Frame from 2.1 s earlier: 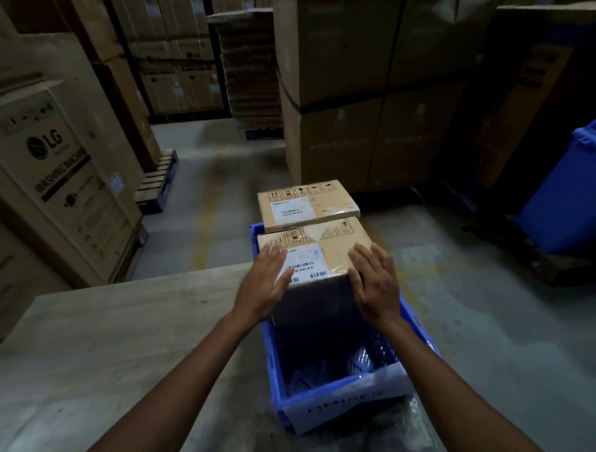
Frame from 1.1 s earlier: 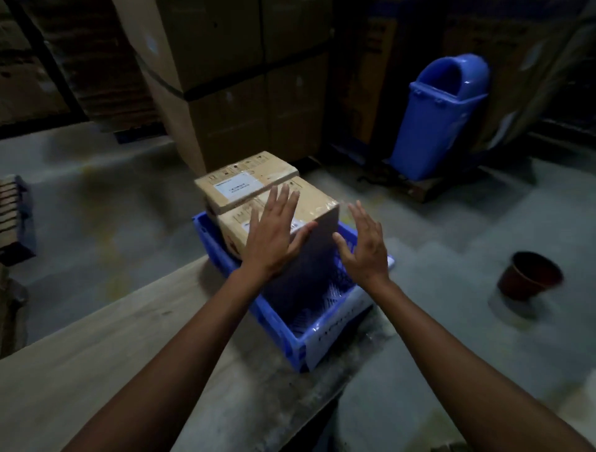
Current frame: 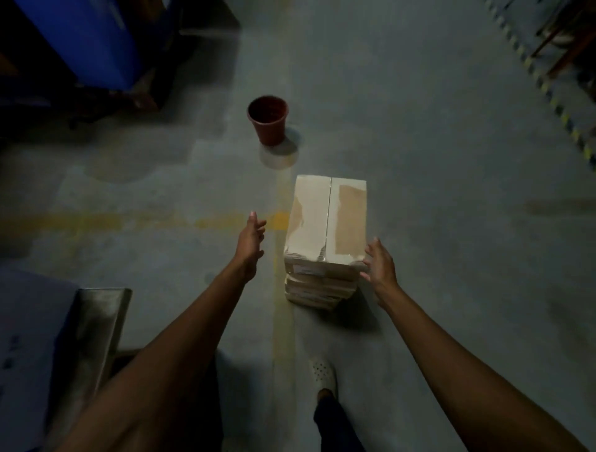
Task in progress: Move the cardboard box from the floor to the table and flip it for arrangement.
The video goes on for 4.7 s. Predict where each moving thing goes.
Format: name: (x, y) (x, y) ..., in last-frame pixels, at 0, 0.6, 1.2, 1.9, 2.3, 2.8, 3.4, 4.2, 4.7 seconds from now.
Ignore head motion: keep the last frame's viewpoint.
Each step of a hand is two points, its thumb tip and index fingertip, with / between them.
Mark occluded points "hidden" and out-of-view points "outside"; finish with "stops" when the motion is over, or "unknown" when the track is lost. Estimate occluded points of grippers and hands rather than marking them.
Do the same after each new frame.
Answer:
PICO cardboard box with torn, taped flaps: (327, 226) (325, 228) (243, 428) outside hidden outside outside outside outside
left hand: (254, 212)/(267, 222) (275, 225)/(281, 237) (132, 432)/(156, 421) unknown
right hand: (373, 239)/(367, 242) (365, 240)/(361, 248) (273, 345)/(273, 337) outside outside outside outside outside outside

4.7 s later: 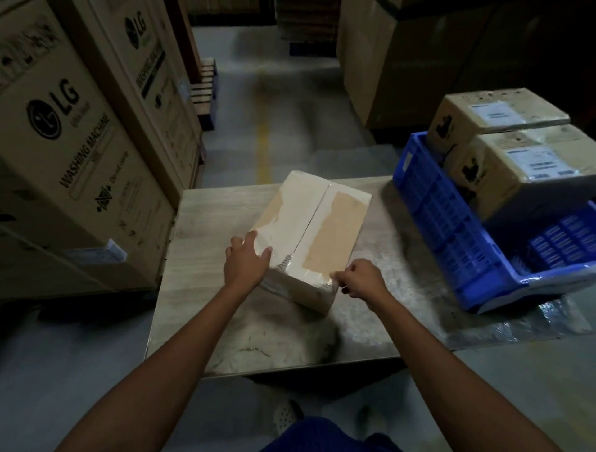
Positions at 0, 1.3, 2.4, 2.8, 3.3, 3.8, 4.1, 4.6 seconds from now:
PICO cardboard box with torn, taped flaps: (310, 240) (310, 246) (305, 264) (306, 266) (308, 267) stops
left hand: (270, 250)/(254, 234) (307, 268)/(298, 248) (305, 259)/(295, 235) (298, 253)/(291, 228) (296, 241)/(291, 217) (300, 234)/(293, 209) (290, 218)/(270, 201) (269, 188)/(259, 194)
right hand: (331, 275)/(343, 280) (320, 272)/(325, 251) (309, 259)/(315, 234) (305, 256)/(315, 229) (304, 252)/(310, 217) (313, 225)/(315, 211) (311, 223)/(311, 206) (338, 188)/(354, 185)

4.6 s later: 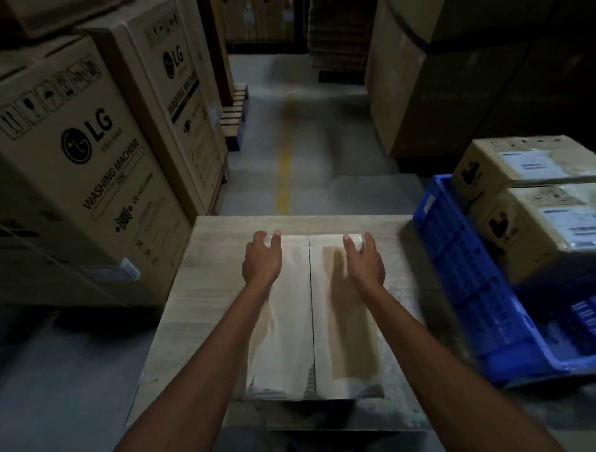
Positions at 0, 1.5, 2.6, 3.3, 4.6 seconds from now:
PICO cardboard box with torn, taped flaps: (313, 315) (299, 276) (299, 271) (303, 285) (298, 309)
left hand: (275, 230)/(265, 234) (294, 271)/(288, 242) (287, 239)/(294, 216) (239, 227)/(241, 223) (285, 361)/(285, 338)
right hand: (348, 235)/(366, 231) (317, 261)/(322, 242) (302, 246)/(309, 222) (348, 240)/(379, 224) (318, 364)/(312, 336)

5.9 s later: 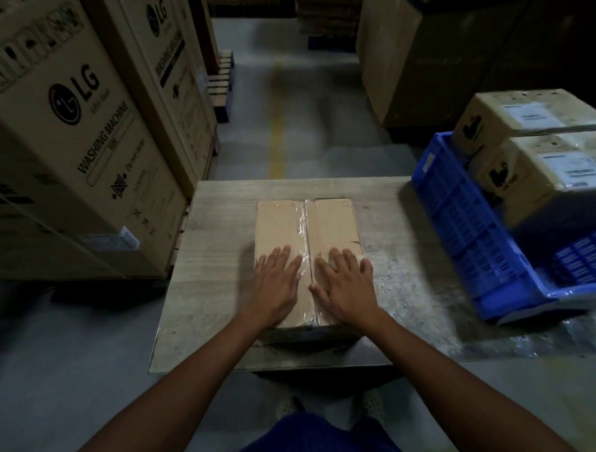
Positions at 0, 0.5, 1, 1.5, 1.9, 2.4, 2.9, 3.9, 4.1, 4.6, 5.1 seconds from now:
PICO cardboard box with torn, taped flaps: (308, 267) (310, 276) (311, 286) (313, 295) (313, 297) (315, 299) (319, 239) stops
left hand: (298, 272)/(299, 253) (302, 263)/(295, 242) (297, 255)/(293, 233) (298, 253)/(293, 242) (300, 251)/(291, 225) (271, 227)/(257, 232) (254, 181)/(254, 184) (314, 251)/(302, 223) (309, 228)/(299, 217) (316, 221)/(302, 210) (316, 206)/(309, 190)
right hand: (312, 281)/(320, 256) (314, 271)/(320, 245) (310, 264)/(321, 250) (303, 264)/(311, 247) (305, 253)/(316, 232) (346, 218)/(362, 216) (394, 170)/(385, 179) (332, 246)/(332, 232) (335, 229)/(338, 226) (328, 231)/(339, 212) (323, 200)/(332, 179)

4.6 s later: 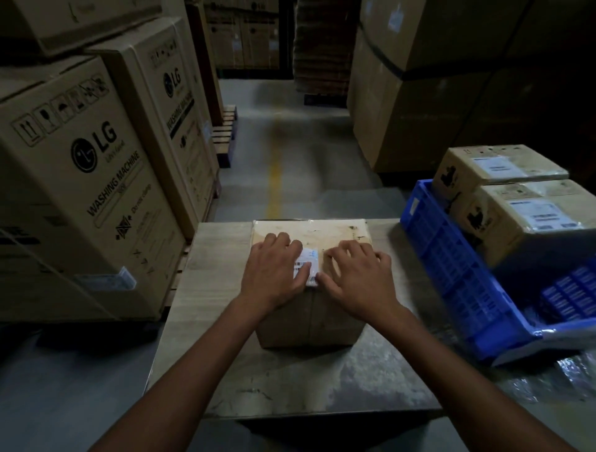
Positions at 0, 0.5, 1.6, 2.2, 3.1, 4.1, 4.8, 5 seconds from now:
PICO cardboard box with torn, taped flaps: (311, 279) (310, 277) (312, 279) (319, 257) (313, 287) stops
left hand: (309, 261)/(296, 251) (309, 247)/(302, 232) (284, 217)/(268, 217) (255, 216)/(262, 230) (289, 281)/(296, 280) (309, 305)/(310, 294) (314, 284)/(309, 260) (313, 278)/(310, 269)
right hand: (320, 270)/(330, 253) (315, 242)/(323, 223) (340, 222)/(366, 219) (349, 213)/(357, 191) (325, 284)/(325, 271) (321, 304)/(321, 293) (319, 289)/(323, 275) (316, 286)/(324, 278)

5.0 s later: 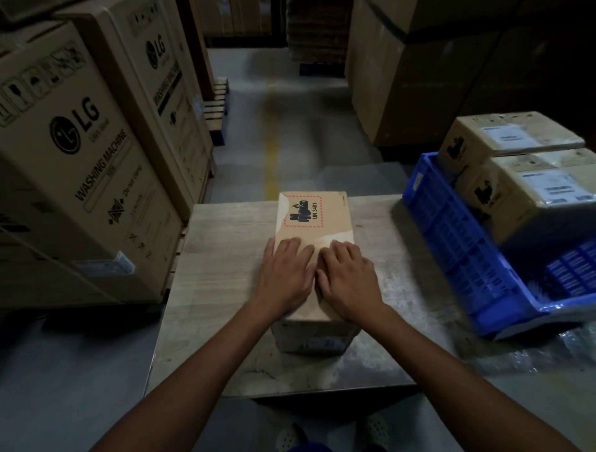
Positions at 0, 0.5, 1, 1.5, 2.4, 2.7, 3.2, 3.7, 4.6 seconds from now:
PICO cardboard box with torn, taped flaps: (315, 268) (316, 268) (316, 270) (316, 275) (311, 246) (311, 245) (311, 227) (311, 257) (312, 261)
left hand: (315, 260)/(311, 251) (313, 248)/(309, 231) (311, 225)/(307, 212) (286, 208)/(284, 224) (268, 233)/(286, 239) (251, 213)/(265, 231) (258, 199)/(285, 212) (268, 245)/(294, 252) (315, 299)/(310, 277)
right hand: (318, 269)/(326, 260) (316, 256)/(325, 235) (315, 234)/(323, 213) (334, 219)/(345, 217) (370, 231)/(345, 251) (370, 215)/(350, 227) (363, 209)/(334, 222) (355, 244)/(330, 255) (321, 301)/(319, 280)

